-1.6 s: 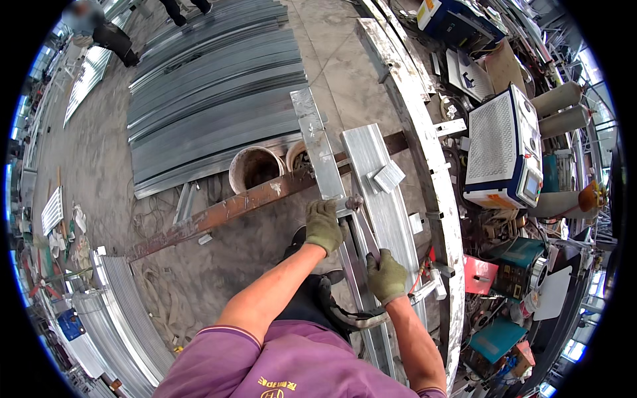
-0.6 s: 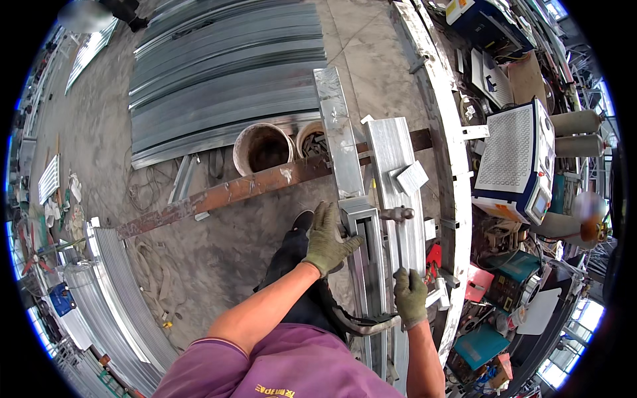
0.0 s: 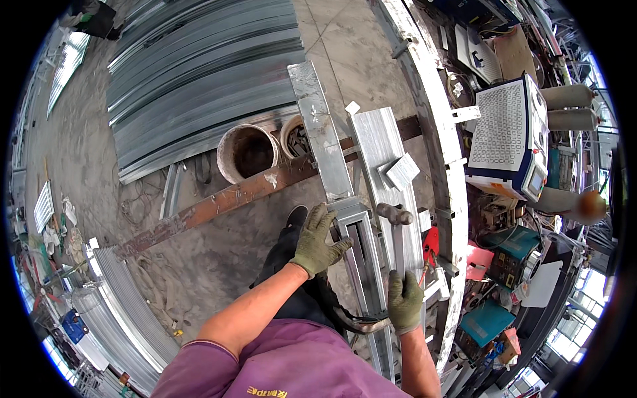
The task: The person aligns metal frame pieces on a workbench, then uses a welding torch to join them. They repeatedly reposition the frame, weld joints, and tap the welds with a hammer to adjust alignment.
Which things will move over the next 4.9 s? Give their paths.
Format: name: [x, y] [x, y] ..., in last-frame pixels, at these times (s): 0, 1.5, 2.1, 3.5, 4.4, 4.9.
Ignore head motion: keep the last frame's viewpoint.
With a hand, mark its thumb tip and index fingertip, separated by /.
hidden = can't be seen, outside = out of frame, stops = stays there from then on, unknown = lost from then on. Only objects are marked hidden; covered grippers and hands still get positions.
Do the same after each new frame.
ball-peen hammer with metal handle: [398, 245] [376, 239] [393, 245] [376, 265] [404, 244] [407, 233]
right hand: [393, 275]/[393, 279] [380, 264]/[390, 266] [393, 276]/[395, 284] [379, 290]/[390, 292] [398, 267]/[397, 268] [399, 259]/[394, 266]

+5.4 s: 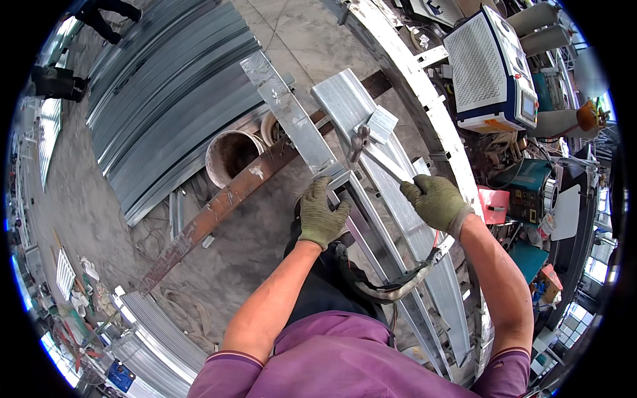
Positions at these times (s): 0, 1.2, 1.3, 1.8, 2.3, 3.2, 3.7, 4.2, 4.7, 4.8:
ball-peen hammer with metal handle: [385, 164] [398, 194] stops
silver handheld welding torch with cable: [447, 242] [455, 233] [455, 233] [468, 241] [400, 240] [406, 239] [397, 253] [378, 249] [359, 239] [359, 240]
left hand: [345, 203]/[328, 178] [342, 205]/[322, 179] [339, 204]/[322, 179] [342, 204]/[320, 177] [348, 206]/[329, 178] [340, 203]/[327, 181] [326, 179]/[326, 176] [336, 188]/[334, 185] [339, 191]/[335, 187] [340, 192]/[335, 188]
right hand: [401, 188]/[414, 197] [452, 240]/[458, 242] [447, 239]/[441, 243] [449, 245]/[448, 242] [384, 260]/[390, 246] [384, 260]/[390, 249] [373, 265]/[381, 251] [361, 261]/[371, 251] [343, 258]/[354, 252] [343, 258]/[353, 254]

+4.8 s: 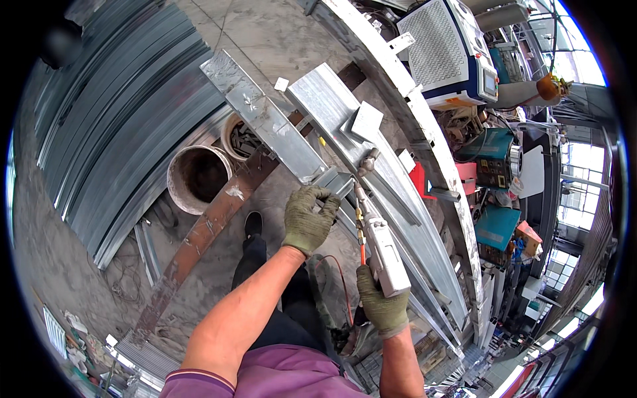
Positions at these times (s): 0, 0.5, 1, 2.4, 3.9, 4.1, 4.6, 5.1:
silver handheld welding torch with cable: [384, 254] [381, 253] [377, 253] [375, 253] [375, 259] [375, 261] [375, 264] [387, 274]
right hand: [361, 271]/[369, 264] [358, 272]/[368, 260] [355, 272]/[364, 263] [353, 274]/[360, 266] [353, 278]/[360, 272] [352, 279]/[358, 271] [352, 284]/[358, 268] [364, 286]/[372, 278]

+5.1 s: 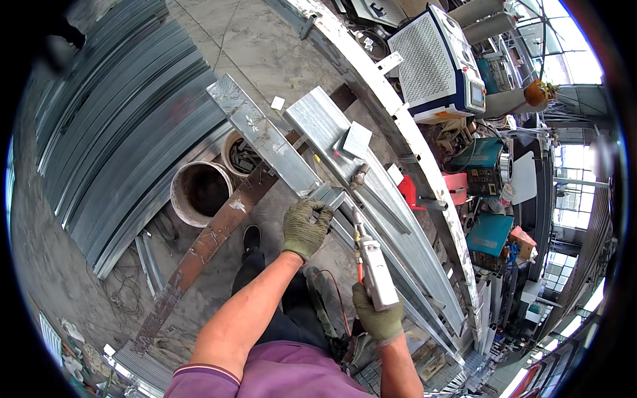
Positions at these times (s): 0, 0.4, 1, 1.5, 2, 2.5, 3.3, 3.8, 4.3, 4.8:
ball-peen hammer with metal handle: [379, 202] [379, 202] [379, 202] [379, 202] [376, 200] [373, 187] [359, 218] [358, 224] [359, 221] [371, 222]
silver handheld welding torch with cable: [375, 272] [460, 244] [440, 225] [437, 224] [431, 232] stops
left hand: [331, 212]/[323, 207] [329, 213]/[317, 204] [333, 219]/[303, 208] [331, 220]/[311, 216] [333, 217]/[305, 204] [339, 215]/[305, 205] [343, 215]/[305, 205] [345, 214]/[307, 203] [343, 216]/[307, 205] [338, 216]/[303, 206]
right hand: [357, 287]/[364, 280] [434, 253]/[438, 253] [426, 233]/[429, 225] [425, 239]/[428, 236] [389, 220]/[396, 205] [385, 198]/[389, 192] [372, 222]/[377, 223] [370, 226]/[375, 225] [371, 226]/[378, 226] [381, 229]/[383, 230]

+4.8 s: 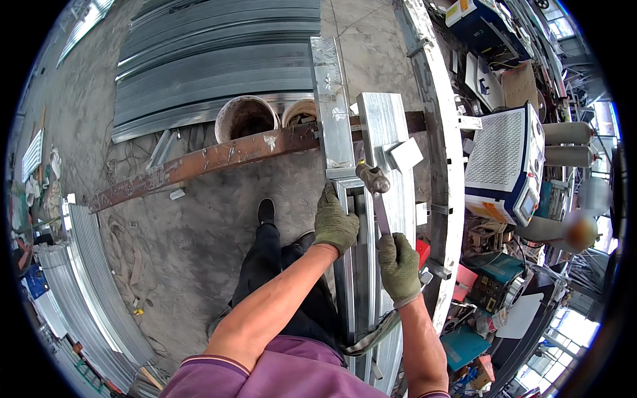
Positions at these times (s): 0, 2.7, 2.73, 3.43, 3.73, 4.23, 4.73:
ball-peen hammer with metal handle: [381, 212] [365, 220] [368, 218] [381, 220] [368, 227] [369, 219] [363, 146]
right hand: [382, 239]/[383, 246] [372, 240]/[374, 249] [373, 240]/[374, 249] [383, 252]/[375, 264] [369, 252]/[363, 264] [368, 243]/[365, 256] [394, 175]/[406, 180]

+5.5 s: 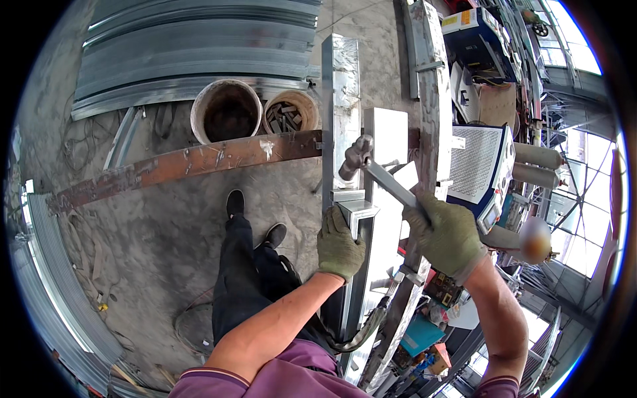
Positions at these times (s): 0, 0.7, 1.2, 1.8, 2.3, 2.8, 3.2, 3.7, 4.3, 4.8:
ball-peen hammer with metal handle: [389, 184] [379, 257] [359, 240] [367, 242] [382, 239] [366, 264] [371, 256] [372, 251] [375, 241] [382, 244]
left hand: [359, 233]/[330, 206] [345, 230]/[326, 200] [343, 222]/[321, 198] [341, 225]/[320, 198] [340, 226]/[319, 199] [341, 222]/[320, 196] [336, 225]/[329, 196] [342, 227]/[324, 199] stops
right hand: [408, 215]/[414, 219] [383, 279]/[383, 279] [362, 262]/[363, 261] [371, 267]/[372, 262] [381, 262]/[381, 261] [367, 284]/[369, 278] [380, 272]/[386, 266] [380, 270]/[385, 265] [376, 260]/[379, 256] [378, 262]/[380, 256]

